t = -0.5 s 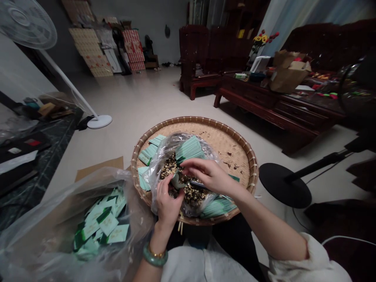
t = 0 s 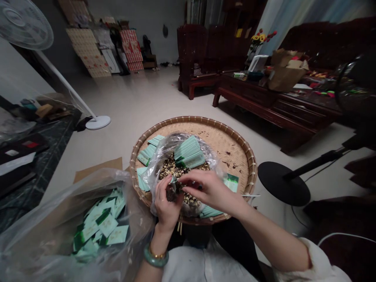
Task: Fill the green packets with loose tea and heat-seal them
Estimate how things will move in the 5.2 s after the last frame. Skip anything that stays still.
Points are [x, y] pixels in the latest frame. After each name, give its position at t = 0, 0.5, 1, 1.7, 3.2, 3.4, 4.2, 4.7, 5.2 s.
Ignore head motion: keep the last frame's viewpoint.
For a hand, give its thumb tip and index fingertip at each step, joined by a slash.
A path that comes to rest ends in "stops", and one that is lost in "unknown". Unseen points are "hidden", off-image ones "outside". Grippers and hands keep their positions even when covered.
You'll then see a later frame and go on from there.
green tea packet: [173, 189] [175, 187] [187, 179] [180, 185] [191, 200] [192, 200] [184, 191] [192, 199] [193, 197]
black handheld heat sealer: [208, 189] [208, 189] [208, 189] [208, 189] [208, 189] [208, 189] [213, 177] [204, 180] [204, 178]
left hand: [182, 189]/[171, 177] [180, 188]/[171, 177] [186, 191]/[183, 181] [184, 183]/[184, 185] [189, 189]/[191, 198] [191, 190]/[193, 197] [192, 194]/[189, 189] [200, 201]/[197, 195] [196, 194]/[197, 194]
right hand: [184, 189]/[178, 185] [185, 183]/[179, 181] [196, 166]/[195, 169] [191, 165]/[191, 166] [184, 178]/[193, 185] [186, 176]/[194, 185] [210, 185]/[209, 172] [201, 187]/[200, 182] [202, 183]/[202, 179]

